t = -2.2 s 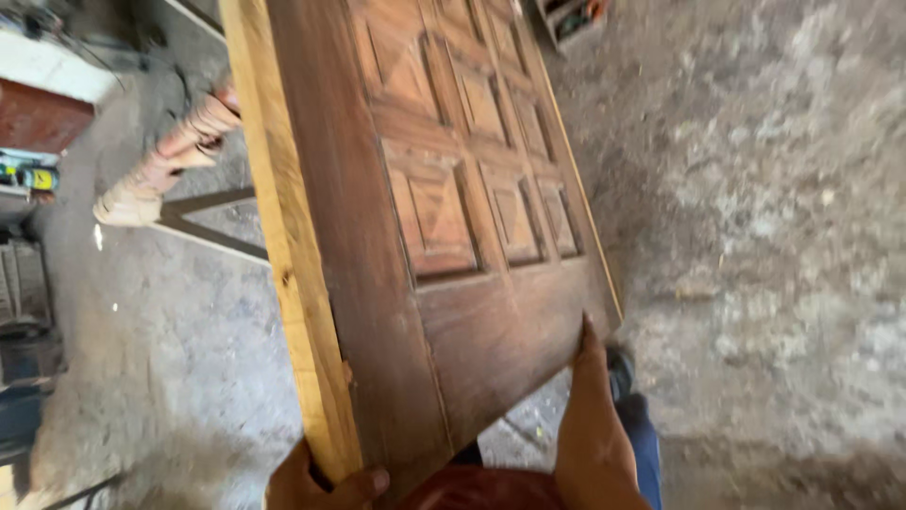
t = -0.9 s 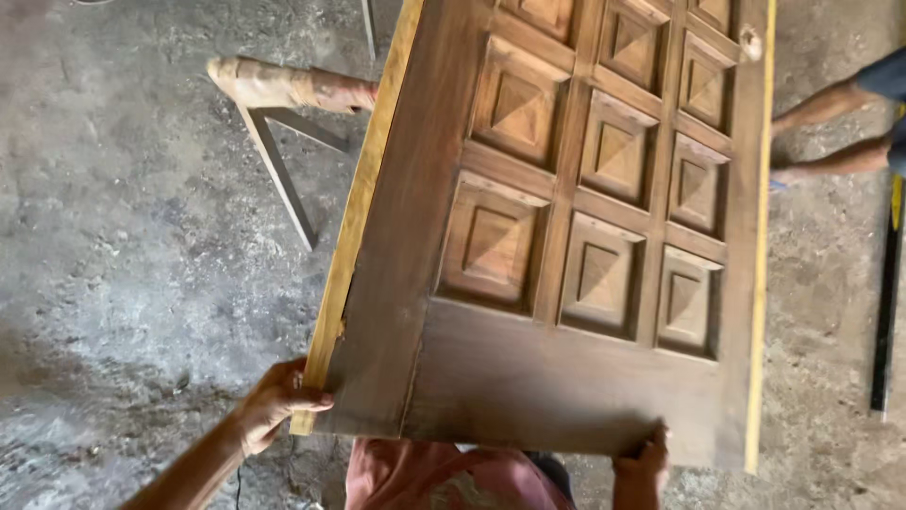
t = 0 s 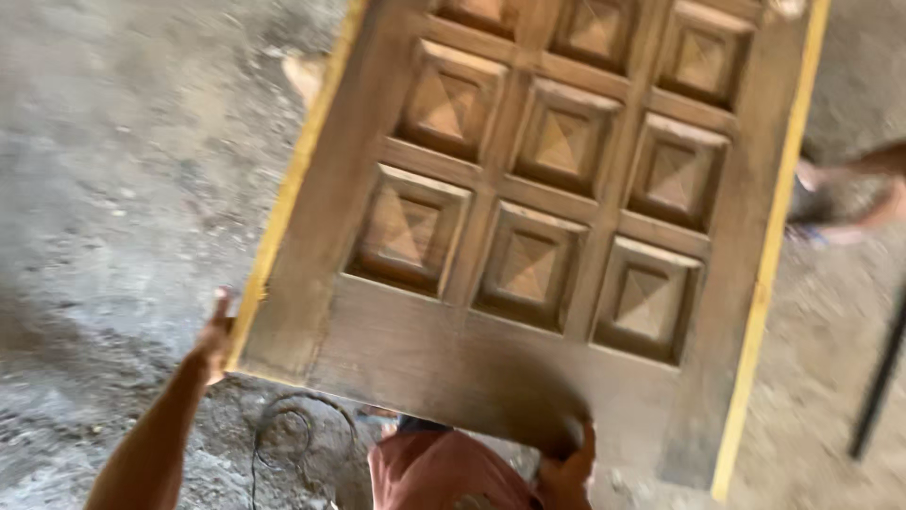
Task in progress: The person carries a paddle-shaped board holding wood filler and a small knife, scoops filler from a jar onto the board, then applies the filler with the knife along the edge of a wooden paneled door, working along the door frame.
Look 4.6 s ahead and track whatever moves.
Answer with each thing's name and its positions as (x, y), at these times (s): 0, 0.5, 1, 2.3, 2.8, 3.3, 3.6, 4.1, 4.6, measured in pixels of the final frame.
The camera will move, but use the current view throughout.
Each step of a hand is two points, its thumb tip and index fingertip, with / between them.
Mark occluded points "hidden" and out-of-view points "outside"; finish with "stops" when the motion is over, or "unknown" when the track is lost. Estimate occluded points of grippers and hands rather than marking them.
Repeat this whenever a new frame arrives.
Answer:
paddle-shaped filler board: hidden hidden (405, 431) (405, 431) (405, 431) (406, 440) (370, 454) (336, 396) (419, 301)
small knife: hidden hidden (380, 421) (380, 421) (387, 433) (395, 446) (368, 488) (321, 451) (394, 337)
wooden paneled door: (559, 149) (513, 264) stops
left hand: (231, 281)/(260, 311) (404, 319)/(360, 278) (566, 435)/(577, 411) (414, 496)/(401, 494) (383, 414)/(375, 402) (388, 442)/(382, 438) (370, 501)/(353, 502) (324, 481)/(302, 483) (391, 362)/(369, 346)
right hand: (570, 412)/(574, 397) (590, 432)/(584, 430) outside/(551, 457) unknown

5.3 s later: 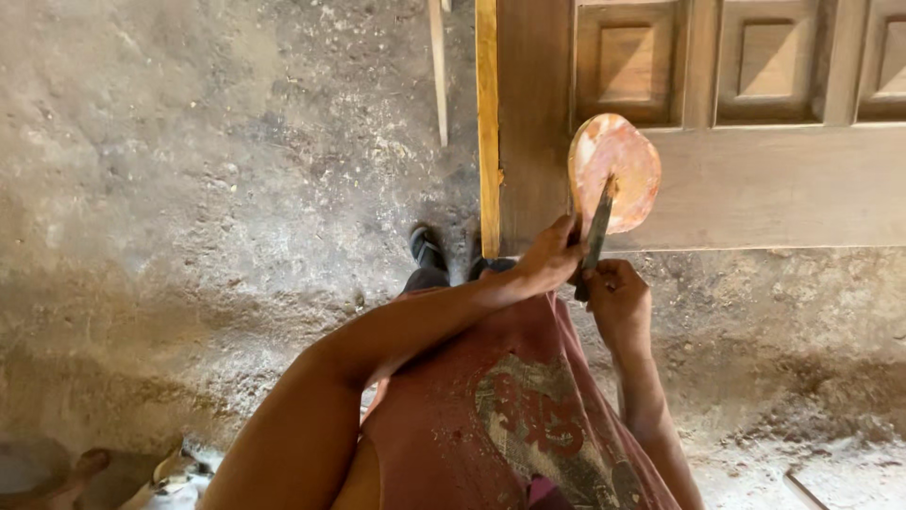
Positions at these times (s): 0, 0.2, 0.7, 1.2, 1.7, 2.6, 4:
paddle-shaped filler board: (613, 176) (589, 170) (448, 173) (313, 216) (311, 214) (346, 207) (426, 201)
small knife: (596, 238) (606, 240) (529, 226) (530, 186) (533, 236) (527, 199) (476, 266)
left hand: (591, 241)/(582, 233) (543, 231)/(531, 226) (424, 242)/(411, 241) (330, 291)/(329, 287) (329, 287)/(326, 288) (341, 284)/(341, 282) (366, 239)/(352, 228)
right hand: (594, 271)/(598, 271) (623, 268)/(616, 268) (550, 234)/(539, 217) (547, 197)/(544, 180) (558, 238)/(547, 229) (554, 210)/(544, 198) (501, 282)/(490, 263)

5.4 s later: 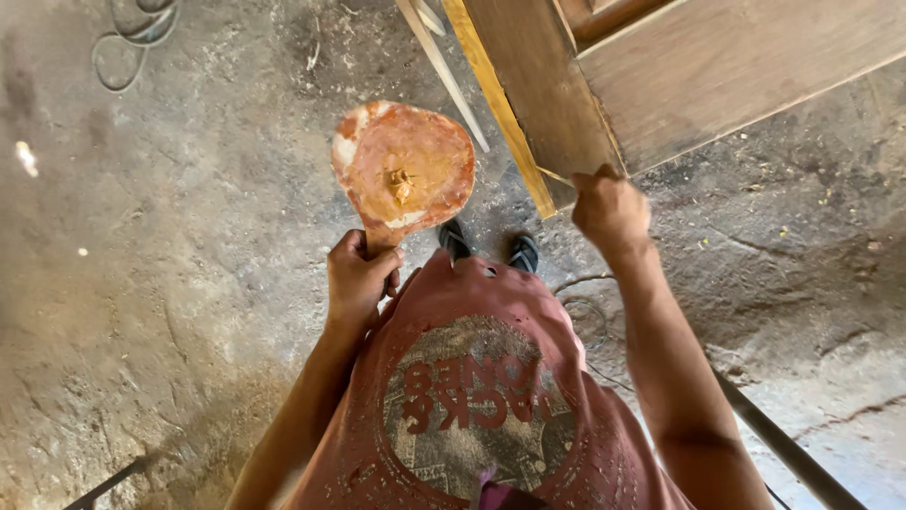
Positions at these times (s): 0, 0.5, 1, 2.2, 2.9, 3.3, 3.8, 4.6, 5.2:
paddle-shaped filler board: (402, 170) (413, 168) (416, 170) (418, 176) (416, 180) (399, 183) (386, 185) (374, 142) (373, 96)
small knife: (562, 178) (553, 129) (582, 235) (563, 242) (586, 238) (592, 243) (644, 218) (586, 95) (638, 91)
left hand: (398, 250)/(386, 248) (407, 250)/(395, 245) (408, 249)/(396, 243) (409, 255)/(396, 252) (406, 258)/(394, 255) (394, 261)/(383, 258) (390, 261)/(377, 263) (377, 210)/(368, 213) (354, 133)/(352, 152)
right hand: (587, 183)/(573, 179) (583, 145)/(569, 146) (606, 247)/(592, 238) (569, 254)/(573, 250) (578, 242)/(576, 227) (590, 247)/(585, 230) (651, 228)/(647, 214) (594, 105)/(598, 105) (642, 90)/(648, 106)

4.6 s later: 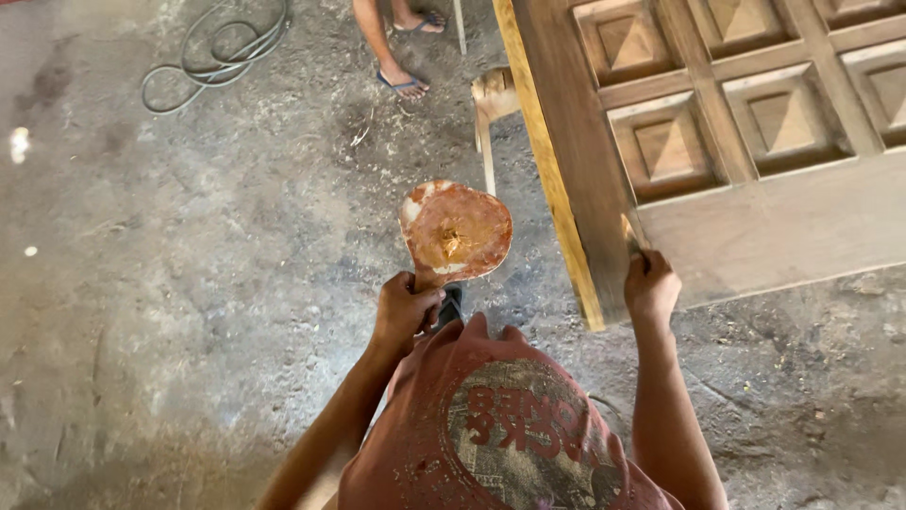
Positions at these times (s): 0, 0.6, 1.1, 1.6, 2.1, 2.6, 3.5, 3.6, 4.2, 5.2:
paddle-shaped filler board: (454, 232) (453, 194) (607, 165) (610, 162) (610, 162) (610, 162) (612, 174) (622, 182) (669, 156) (663, 159)
small knife: (631, 241) (673, 248) (678, 249) (680, 259) (677, 256) (671, 247) (680, 240) (742, 227) (748, 219) (745, 226)
left hand: (441, 291)/(431, 291) (430, 220)/(421, 234) (578, 180)/(565, 182) unknown
right hand: (638, 250)/(639, 250) (677, 249)/(678, 262) (677, 256)/(681, 269) (670, 275)/(676, 283) (667, 273)/(672, 282) (671, 256)/(675, 267) (686, 247)/(691, 256) (740, 238)/(745, 244) (750, 228)/(755, 241) (746, 235)/(752, 245)

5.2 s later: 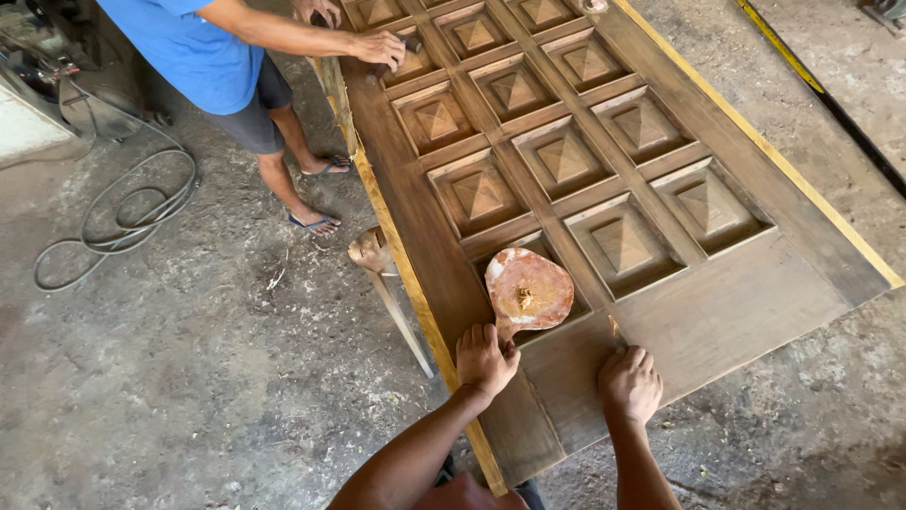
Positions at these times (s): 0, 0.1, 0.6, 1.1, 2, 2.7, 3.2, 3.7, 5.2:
paddle-shaped filler board: (527, 292) (528, 291) (526, 291) (524, 290) (524, 291) (523, 293) (525, 295) (526, 296) (512, 308)
left hand: (511, 338)/(495, 334) (511, 339)/(495, 335) (511, 338)/(496, 332) (507, 339)/(493, 335) (508, 341)/(494, 338) (505, 341)/(492, 336) (509, 342)/(494, 339) (512, 344)/(493, 340) (496, 360)/(486, 359)

